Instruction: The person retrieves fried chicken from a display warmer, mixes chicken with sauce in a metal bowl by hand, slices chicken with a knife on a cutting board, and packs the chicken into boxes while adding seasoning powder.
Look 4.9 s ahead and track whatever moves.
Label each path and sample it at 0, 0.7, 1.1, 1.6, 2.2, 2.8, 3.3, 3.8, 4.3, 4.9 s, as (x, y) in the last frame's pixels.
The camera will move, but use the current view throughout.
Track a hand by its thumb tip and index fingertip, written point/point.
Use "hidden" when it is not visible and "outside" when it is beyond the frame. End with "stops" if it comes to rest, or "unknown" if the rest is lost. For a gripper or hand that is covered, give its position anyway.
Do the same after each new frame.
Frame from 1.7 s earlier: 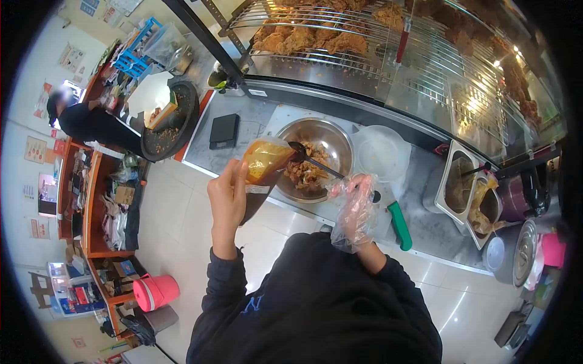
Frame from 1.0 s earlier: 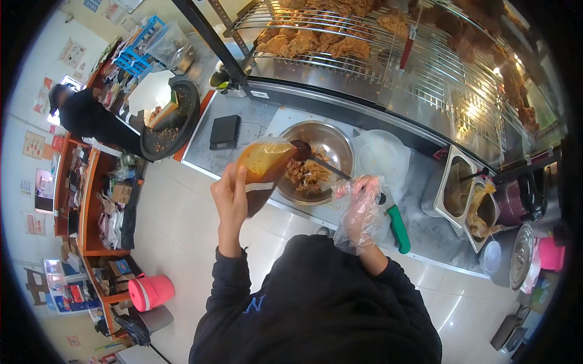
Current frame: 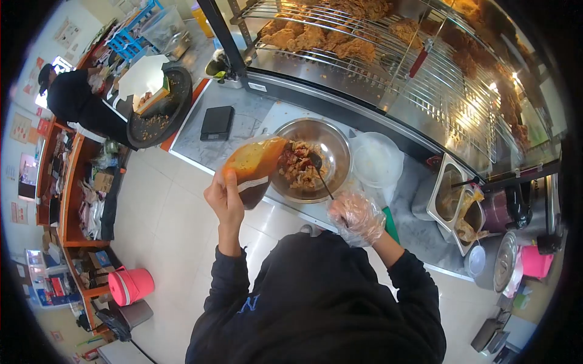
plastic bag of orange-red sauce: (252, 167) (246, 173) (244, 179) (241, 178) (241, 180) (241, 183) (235, 179) (253, 182) (278, 193) (497, 244)
black long-handled spoon: (322, 177) (328, 189) (327, 184) (324, 191) (337, 187) (342, 182) (343, 188) (371, 209) (357, 199) (362, 207)
left hand: (229, 171)/(231, 161) (220, 180)/(224, 167) (217, 184)/(221, 171) (214, 185)/(218, 173) (214, 187)/(218, 172) (211, 190)/(218, 176) (205, 190)/(211, 177) (223, 188)/(226, 174) (245, 195)/(251, 184) (489, 236)/(489, 226)
right hand: (331, 214)/(332, 212) (340, 226)/(337, 223) (335, 231)/(331, 224) (340, 229)/(335, 223) (354, 225)/(345, 222) (356, 222)/(353, 208) (365, 222)/(364, 207) (387, 235)/(380, 236) (377, 222)/(383, 212) (495, 261)/(507, 249)

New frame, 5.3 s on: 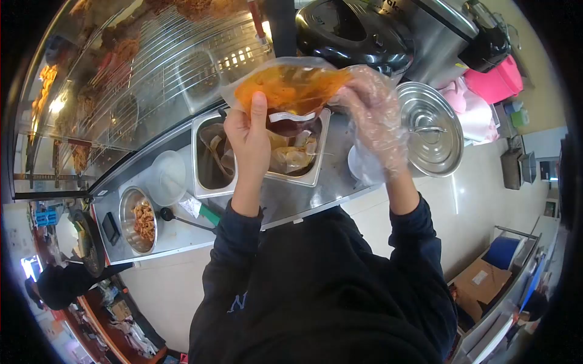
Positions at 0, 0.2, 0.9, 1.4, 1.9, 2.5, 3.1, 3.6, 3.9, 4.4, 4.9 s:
plastic bag of orange-red sauce: (290, 94) (295, 107) (295, 123) (313, 120) (311, 124) (308, 125) (311, 124) (308, 125) stops
left hand: (256, 98)/(263, 89) (272, 109)/(276, 100) (298, 139)/(286, 120) (312, 110)/(317, 100) (309, 121)/(307, 118) (311, 125)/(307, 120) (312, 121)/(310, 120) (309, 121)/(307, 122) (309, 121)/(307, 122) (308, 116)/(309, 117) (309, 118)/(311, 118)
right hand: (336, 92)/(339, 84) (327, 98)/(327, 90) (319, 108)/(315, 102) (319, 120)/(321, 115) (344, 127)/(342, 122) (331, 150)/(329, 136) (338, 131)/(337, 130) (339, 135)/(340, 133) (331, 110)/(333, 103) (312, 106)/(310, 100) (314, 110)/(313, 103)

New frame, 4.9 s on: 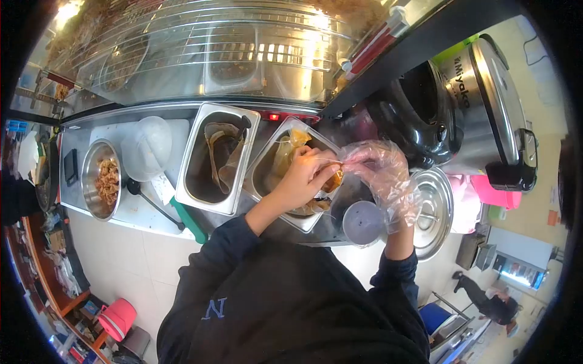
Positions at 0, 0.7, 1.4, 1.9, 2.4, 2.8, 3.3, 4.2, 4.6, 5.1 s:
left hand: (337, 170)/(337, 168) (336, 171)/(335, 169) (335, 169)/(336, 168) (332, 170)/(332, 164) (340, 178)/(342, 164) (343, 184)/(339, 163) (338, 180)/(337, 158) (339, 184)/(338, 157) (319, 224)/(300, 173) (168, 284)/(150, 254)
right hand: (348, 168)/(350, 160) (344, 168)/(348, 158) (340, 182)/(344, 172) (341, 179)/(347, 172) (344, 176)/(348, 167) (345, 177)/(348, 173) (344, 180)/(346, 172) (345, 179)/(345, 173) (348, 181)/(351, 168) (366, 207)/(377, 187)

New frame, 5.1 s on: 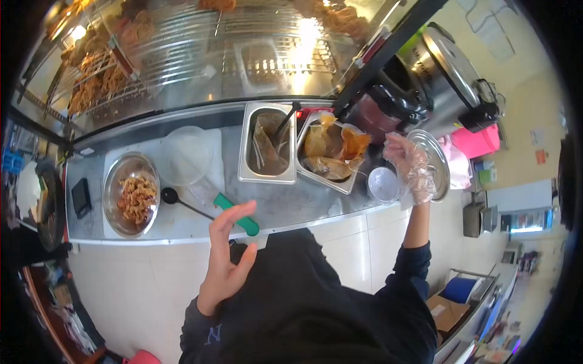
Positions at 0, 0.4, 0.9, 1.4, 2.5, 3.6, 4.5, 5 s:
plastic bag of orange-red sauce: (353, 146) (353, 146) (327, 141) (337, 138) hidden (186, 153) stops
round metal mixing bowl: (131, 195) (131, 195) (131, 195) (131, 195) (131, 195) (125, 200) (114, 196) (103, 198)
left hand: (258, 246)/(243, 208) (345, 169)/(353, 146) (336, 136)/(335, 121) (342, 132)/(346, 126) (332, 144)/(333, 114) (110, 217)/(106, 200) (101, 214)/(96, 197) (93, 217)/(89, 201)
right hand: (387, 152)/(390, 137) (368, 156)/(369, 144) (340, 159)/(341, 142) (332, 138)/(332, 139) (371, 158)/(370, 155) (126, 210)/(121, 193) (115, 201)/(114, 178) (108, 203)/(104, 191)

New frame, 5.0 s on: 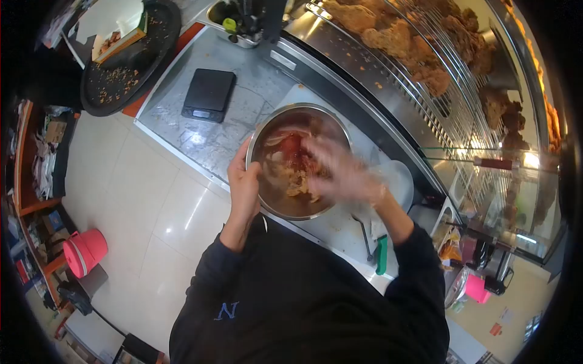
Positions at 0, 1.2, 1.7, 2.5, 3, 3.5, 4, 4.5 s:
round metal mixing bowl: (300, 161) (101, 123) (84, 104) (72, 85) (70, 70) (69, 54) (76, 44) (73, 42)
left hand: (261, 167)/(260, 135) (67, 152)/(67, 132) (57, 134)/(57, 122) (46, 105)/(49, 91) (46, 90)/(50, 79) (47, 66)/(54, 53) (53, 55)/(60, 42) (51, 53)/(58, 39)
right hand: (306, 175)/(304, 152) (85, 143)/(84, 124) (65, 129)/(61, 120) (54, 105)/(53, 90) (53, 79)/(54, 69) (54, 65)/(57, 52) (57, 61)/(62, 46) (58, 43)/(63, 35)

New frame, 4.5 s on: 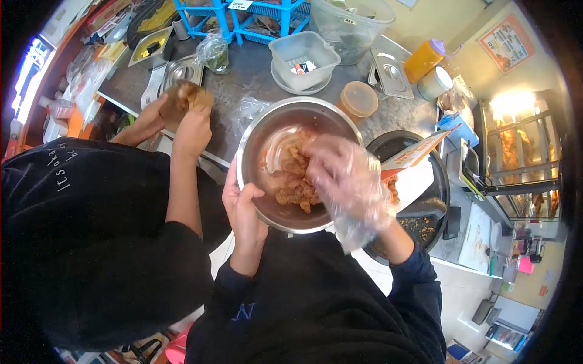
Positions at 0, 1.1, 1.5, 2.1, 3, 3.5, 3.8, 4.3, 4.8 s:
round metal mixing bowl: (300, 166) (336, 163) (332, 165) (316, 159) (299, 181) (321, 178) (338, 176) (319, 170) (304, 165)
handful of sauced chicken pieces: hidden hidden hidden hidden (304, 183) (344, 158) (385, 151) (466, 173) (457, 181)
left hand: (261, 190)/(247, 149) (295, 192)/(279, 145) (292, 189)/(274, 143) (278, 181)/(259, 139) (272, 202)/(254, 169) (278, 200)/(267, 157) (291, 196)/(280, 149) (277, 196)/(257, 156) (265, 196)/(238, 164)
right hand: (311, 179)/(308, 158) (310, 186)/(316, 153) (315, 185)/(321, 141) (298, 179)/(297, 156) (293, 181)/(295, 171) (347, 138)/(338, 139) (393, 127)/(381, 128) (477, 156)/(467, 157) (465, 166)/(457, 170)

